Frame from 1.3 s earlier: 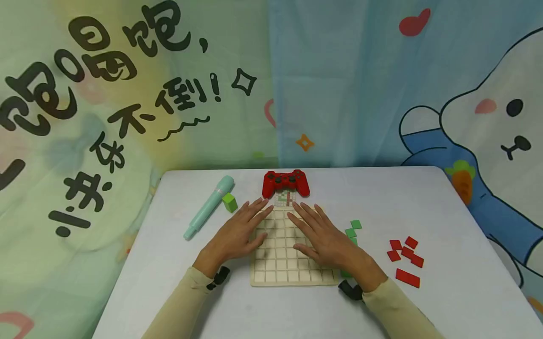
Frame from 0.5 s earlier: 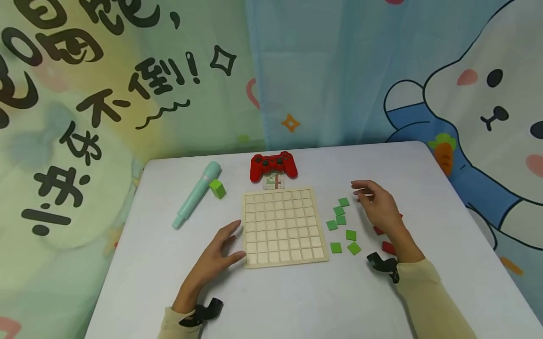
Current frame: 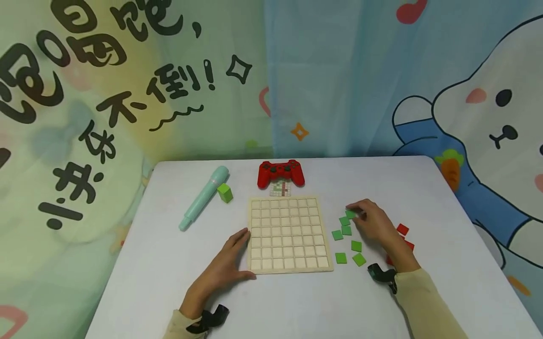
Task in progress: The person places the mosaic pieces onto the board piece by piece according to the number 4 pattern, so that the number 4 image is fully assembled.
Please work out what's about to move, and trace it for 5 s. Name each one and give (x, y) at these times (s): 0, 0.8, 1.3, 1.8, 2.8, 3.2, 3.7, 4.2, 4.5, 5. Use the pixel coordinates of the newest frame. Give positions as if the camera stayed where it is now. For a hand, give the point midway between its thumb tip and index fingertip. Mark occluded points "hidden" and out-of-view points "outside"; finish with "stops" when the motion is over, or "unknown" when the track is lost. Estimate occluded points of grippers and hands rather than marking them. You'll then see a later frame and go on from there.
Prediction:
mint green square tile: (350, 214) (296, 202) stops
mint green square tile: (344, 221) (344, 221) (344, 221) (344, 221) (346, 220) (336, 215) (290, 212) stops
right hand: (355, 212) (300, 203) (297, 202) (355, 211) (350, 219) (338, 214) (295, 211) (292, 211) (336, 208) (364, 239)

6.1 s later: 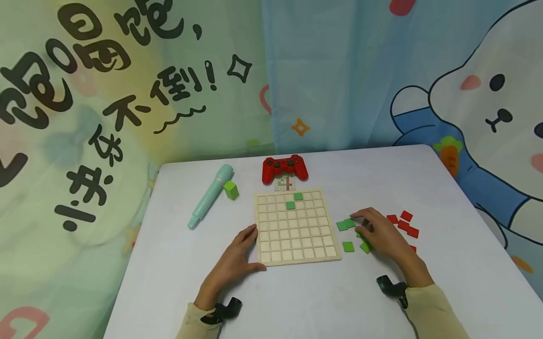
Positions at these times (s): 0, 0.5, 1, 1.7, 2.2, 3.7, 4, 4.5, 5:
mint green square tile: (350, 223) (350, 222) (305, 212) (278, 214) (272, 218) stops
lime green square tile: (360, 234) (360, 234) (360, 234) (360, 234) (360, 234) (274, 223) (274, 224) (273, 223) (275, 216)
right hand: (357, 222) (351, 222) (309, 212) (286, 215) (352, 211) (280, 223) (278, 224) (277, 223) (280, 216)

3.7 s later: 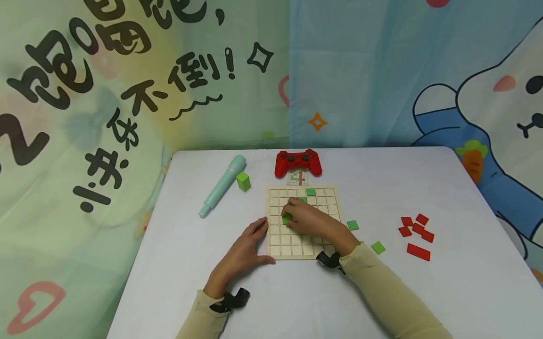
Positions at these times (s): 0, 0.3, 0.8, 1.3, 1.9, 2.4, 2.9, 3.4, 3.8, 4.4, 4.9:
lime green square tile: (287, 218) (286, 220) (285, 218) (288, 212) (301, 198) (294, 207) (293, 209) (293, 209) (285, 216) (291, 210) (293, 209)
right hand: (292, 219) (290, 220) (289, 219) (292, 212) (304, 200) (299, 207) (298, 208) (300, 209) (292, 216) (295, 211) (298, 211)

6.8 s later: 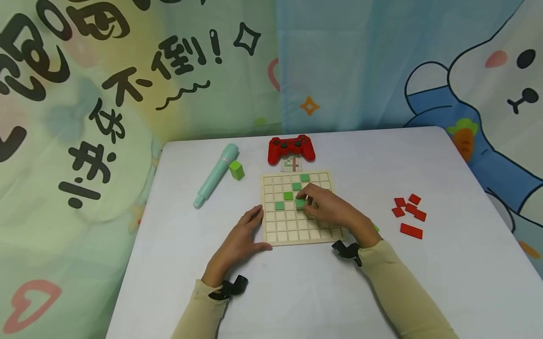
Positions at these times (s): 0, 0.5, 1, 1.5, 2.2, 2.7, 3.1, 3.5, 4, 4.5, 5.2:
mint green square tile: (300, 203) (334, 201) (354, 206) stops
lime green square tile: hidden hidden hidden hidden (367, 228) (346, 207) (356, 213) (320, 204) (278, 205) stops
right hand: (307, 202) (338, 202) (357, 206) (362, 207) (371, 229) (351, 210) (357, 213) (323, 204) (284, 204) stops

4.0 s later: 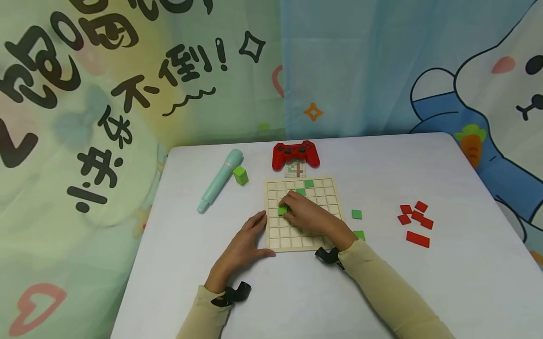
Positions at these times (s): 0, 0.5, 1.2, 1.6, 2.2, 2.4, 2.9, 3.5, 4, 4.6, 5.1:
mint green square tile: hidden hidden hidden hidden hidden hidden (288, 207) (292, 210) (293, 217) (286, 221) (285, 220)
right hand: (288, 210) (289, 211) (291, 212) (291, 210) (290, 212) (290, 213) (290, 210) (296, 208) (299, 215) (294, 220) (338, 219)

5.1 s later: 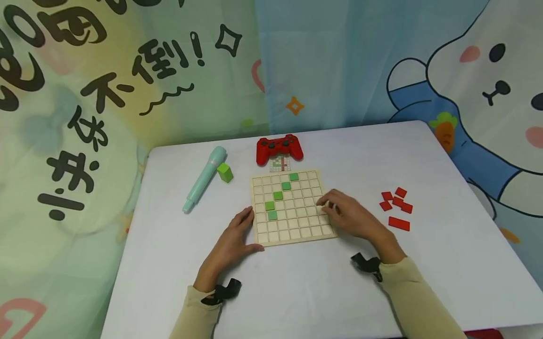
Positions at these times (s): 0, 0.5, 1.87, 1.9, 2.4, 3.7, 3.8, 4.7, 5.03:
mint green square tile: (340, 204) (340, 204) hidden hidden (342, 201) (290, 214) stops
lime green square tile: (343, 223) (342, 222) (280, 214) stops
red square tile: (406, 208) (406, 208) (406, 208) (406, 208) (406, 208) (406, 208) (406, 208) (368, 190) (296, 189)
right hand: (323, 210) (345, 222) (317, 196) (324, 195) (349, 201) (391, 202) (414, 201) (371, 192) (303, 188)

